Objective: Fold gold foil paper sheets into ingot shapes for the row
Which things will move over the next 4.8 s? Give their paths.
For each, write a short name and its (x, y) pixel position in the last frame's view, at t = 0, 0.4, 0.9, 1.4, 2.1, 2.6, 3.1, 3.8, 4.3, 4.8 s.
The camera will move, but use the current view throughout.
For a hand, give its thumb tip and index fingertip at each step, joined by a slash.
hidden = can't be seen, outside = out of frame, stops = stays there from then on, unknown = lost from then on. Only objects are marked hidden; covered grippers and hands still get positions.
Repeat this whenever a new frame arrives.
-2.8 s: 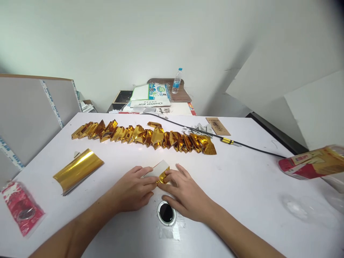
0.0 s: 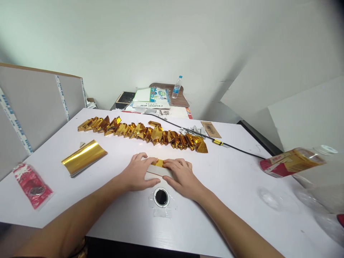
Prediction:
left hand: (158, 180)/(158, 162) (153, 177)/(159, 161) (153, 173)/(151, 174) (153, 170)/(152, 175) (152, 166)/(149, 169) (151, 166)/(148, 169) (151, 166)/(154, 170) (149, 171)/(156, 171) (153, 177)/(158, 172) (148, 171)/(147, 174)
right hand: (165, 176)/(163, 168) (163, 181)/(164, 167) (164, 174)/(164, 171) (163, 178)/(166, 174) (167, 169)/(167, 171) (168, 168)/(168, 171) (168, 169)/(159, 168) (169, 175)/(158, 171) (165, 181)/(158, 172) (172, 176)/(170, 177)

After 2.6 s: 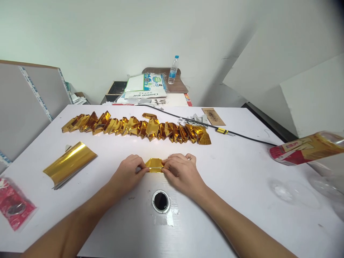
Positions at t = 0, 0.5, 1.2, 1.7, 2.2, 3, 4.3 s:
left hand: (146, 167)/(143, 171) (146, 167)/(150, 171) (144, 174)/(152, 173) (148, 180)/(154, 173) (142, 175)/(142, 177) (145, 169)/(145, 171) (138, 182)/(151, 184)
right hand: (165, 167)/(166, 171) (166, 168)/(156, 169) (167, 176)/(154, 172) (162, 183)/(155, 173) (170, 177)/(168, 177) (162, 174)/(159, 170) (156, 176)/(158, 177)

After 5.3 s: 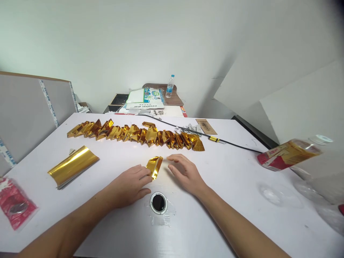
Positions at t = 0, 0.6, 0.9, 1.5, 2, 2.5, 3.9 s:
gold foil paper ingot: (154, 167) (148, 173) (150, 176) (152, 172) (151, 169) (152, 168) (153, 171)
left hand: (148, 189)/(151, 185) (142, 176)/(139, 178) (143, 175)/(141, 179) (147, 176)/(147, 177) (146, 175)/(147, 175) (151, 180)/(156, 179) (151, 180)/(152, 182)
right hand: (168, 167)/(164, 161) (158, 178)/(153, 174) (157, 191)/(157, 183) (153, 189)/(154, 182) (155, 180)/(157, 181) (156, 177)/(159, 180) (160, 184)/(156, 184)

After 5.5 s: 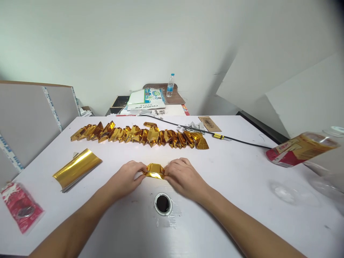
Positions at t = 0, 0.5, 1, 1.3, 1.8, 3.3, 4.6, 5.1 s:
gold foil paper ingot: (155, 171) (154, 171) (155, 170) (155, 170) (154, 170) (155, 169) (157, 162) (116, 125)
left hand: (143, 175)/(146, 174) (144, 175)/(147, 179) (145, 176)/(149, 179) (145, 176)/(151, 178) (144, 172)/(149, 169) (143, 172)/(151, 172) (161, 157)/(161, 169) (121, 127)/(116, 129)
right hand: (165, 175)/(165, 177) (163, 177)/(162, 178) (165, 174)/(163, 175) (164, 177)/(162, 175) (165, 173)/(160, 172) (166, 177)/(158, 174) (167, 166)/(166, 166) (160, 183)/(152, 176)

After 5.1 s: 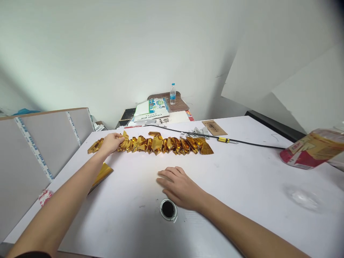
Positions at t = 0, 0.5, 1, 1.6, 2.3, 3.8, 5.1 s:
gold foil paper ingot: (124, 138) (115, 146) hidden hidden hidden hidden hidden
gold foil paper sheet: (103, 173) (103, 173) (97, 174) (159, 171) (160, 173) (154, 167) (159, 172)
left hand: (128, 139)/(125, 141) (117, 145)/(112, 149) (102, 182)/(100, 187) (157, 164)/(154, 168) (154, 175)/(154, 165) (150, 169)/(153, 164) (154, 168)/(155, 169)
right hand: (165, 189)/(158, 183) (167, 191)/(161, 185) (167, 190)/(161, 186) (168, 173)/(164, 175) (174, 177)/(167, 164) (170, 180)/(167, 166) (172, 167)/(173, 168)

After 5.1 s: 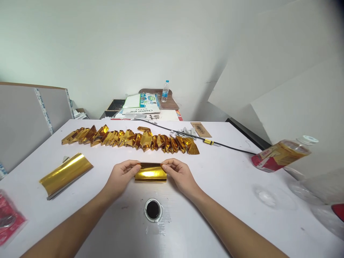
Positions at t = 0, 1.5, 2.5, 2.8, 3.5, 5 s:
left hand: (142, 166)/(143, 167) (140, 173)/(145, 177) (128, 187)/(139, 191) (137, 189)/(137, 191) (140, 173)/(140, 175) (145, 182)/(148, 174)
right hand: (162, 166)/(161, 167) (159, 168)/(158, 164) (161, 190)/(165, 188) (156, 191)/(159, 184) (159, 176)/(152, 174) (155, 179)/(149, 174)

